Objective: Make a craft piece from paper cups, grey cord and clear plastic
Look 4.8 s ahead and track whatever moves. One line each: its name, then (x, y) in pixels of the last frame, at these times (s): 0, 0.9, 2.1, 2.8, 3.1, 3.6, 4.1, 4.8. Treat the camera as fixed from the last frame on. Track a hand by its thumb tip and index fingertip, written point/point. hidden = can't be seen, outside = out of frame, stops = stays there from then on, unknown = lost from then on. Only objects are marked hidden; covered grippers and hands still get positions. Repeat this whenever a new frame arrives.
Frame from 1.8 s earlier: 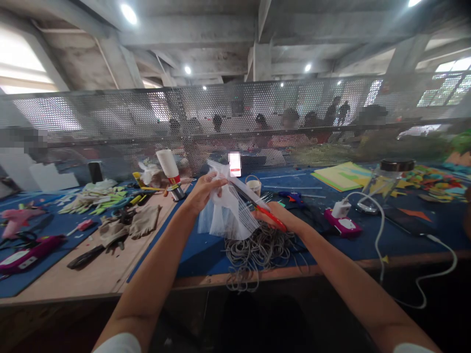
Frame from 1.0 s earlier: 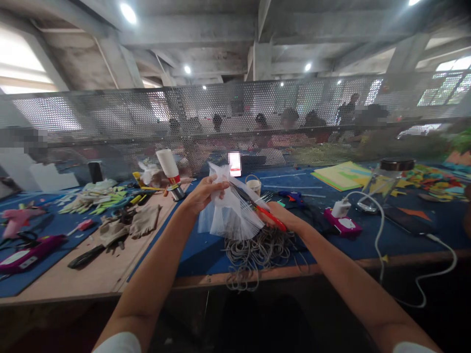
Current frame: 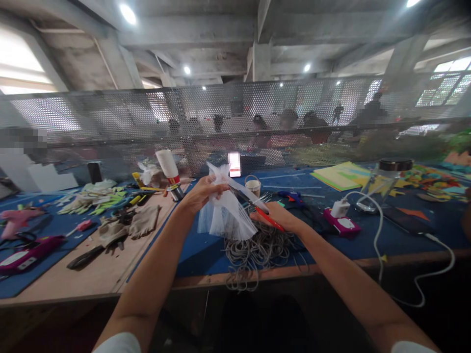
red and yellow scissors: (259, 210) (260, 210) (273, 186) (277, 185) (274, 187) (278, 183) (268, 181) (266, 180)
left hand: (230, 188)/(227, 186) (227, 184)/(224, 182) (246, 195)/(242, 185) (245, 191)/(235, 184) (248, 196)/(243, 184) (242, 193)/(237, 188) (233, 194)/(236, 187) (236, 195)/(239, 187)
right hand: (251, 216)/(266, 219) (254, 221)/(264, 229) (258, 195)/(267, 194) (262, 194)/(268, 192) (260, 195)/(264, 193) (261, 191)/(271, 190) (252, 188)/(262, 188) (251, 186)/(260, 187)

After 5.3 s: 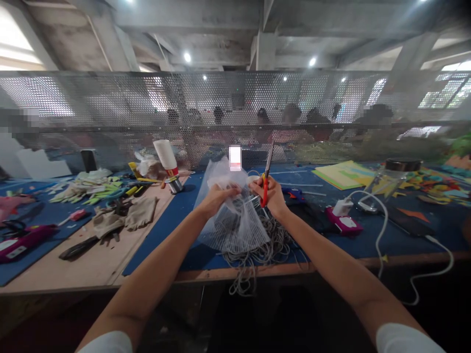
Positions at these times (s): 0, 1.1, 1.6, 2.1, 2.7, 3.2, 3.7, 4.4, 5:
pleated clear plastic sheet: (231, 209) (227, 209) (219, 205) (220, 205) (222, 208) (223, 210) (223, 211) (224, 212) (224, 215)
red and yellow scissors: (266, 179) (266, 180) (252, 201) stops
left hand: (241, 191)/(242, 189) (234, 180)/(230, 188) (220, 174)/(218, 183) (219, 174)/(217, 183) (226, 178)/(225, 186) (227, 179)/(227, 185) (227, 179)/(225, 188) (226, 180)/(226, 185) (229, 178)/(230, 187)
right hand: (249, 184)/(260, 185) (252, 183)/(259, 185) (241, 210)/(253, 217) (245, 205)/(257, 216) (243, 205)/(253, 211) stops

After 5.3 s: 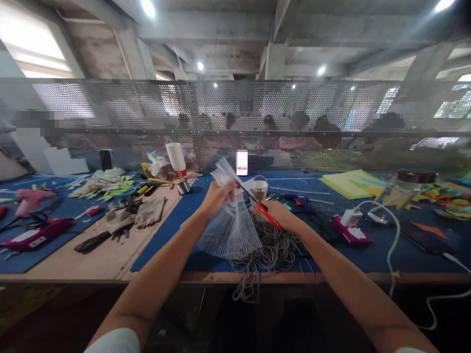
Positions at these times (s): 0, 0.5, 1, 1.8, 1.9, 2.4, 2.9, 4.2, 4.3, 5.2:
pleated clear plastic sheet: (230, 218) (229, 217) (230, 219) (228, 221) (228, 222) (227, 223) (228, 220) (222, 226) stops

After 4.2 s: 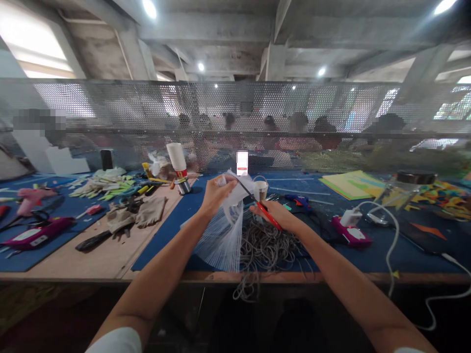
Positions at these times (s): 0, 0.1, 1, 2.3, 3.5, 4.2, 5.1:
red and yellow scissors: (259, 204) (259, 204) (259, 204) (258, 205) (259, 204) hidden (298, 191)

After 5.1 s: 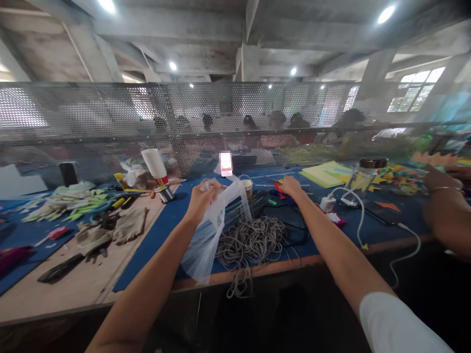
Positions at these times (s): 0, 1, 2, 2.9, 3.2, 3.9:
pleated clear plastic sheet: (208, 227) (207, 228) (207, 230) (216, 232) (224, 228) (205, 183)
left hand: (221, 184)/(222, 189) (226, 186)/(226, 191) (222, 184)/(224, 189) (225, 184)/(227, 191) (244, 200)/(235, 182) (203, 177)/(202, 178)
right hand: (278, 186)/(283, 183) (267, 166)/(267, 165) (247, 192)/(241, 186) (232, 208)/(233, 198) (240, 198)/(240, 202) (253, 184)/(254, 183)

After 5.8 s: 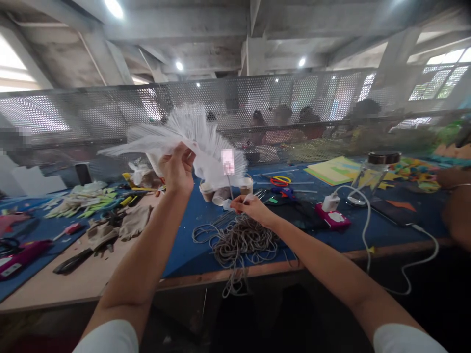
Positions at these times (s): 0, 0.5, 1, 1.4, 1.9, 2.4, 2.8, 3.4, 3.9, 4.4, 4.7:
pleated clear plastic sheet: (190, 145) (199, 135) (200, 164) stops
narrow clear plastic strip: (233, 203) (232, 203) (232, 203) (239, 201) (240, 200) (242, 200) (243, 196) (242, 199) (240, 206) (238, 202) (240, 191)
grey cord-wrapped paper cup: (220, 197) (220, 197) (220, 197) (220, 197) (220, 197) (222, 193) (222, 178) (227, 194) (225, 200) (224, 207) (224, 206)
white paper cup with cord trim: (207, 192) (207, 192) (207, 192) (208, 190) (206, 201) (201, 206) (198, 211) stops
left hand: (185, 142)/(183, 144) (188, 133)/(184, 134) (196, 163)/(186, 151) (218, 185)/(217, 182) (225, 194)/(218, 189) (230, 195)/(221, 187) (224, 183)/(214, 172) (229, 202)/(227, 187) (233, 205)/(227, 184) (232, 204)/(231, 202) (229, 200)/(229, 196)
right hand: (229, 204)/(232, 207) (229, 207)/(232, 210) (231, 208)/(231, 209) (240, 197)/(237, 195) (240, 193)/(240, 195) (242, 190)/(239, 194) (243, 189)/(242, 192) (242, 187)/(238, 187) (237, 194)/(237, 197) (236, 195)/(235, 199) (242, 187)/(243, 190)

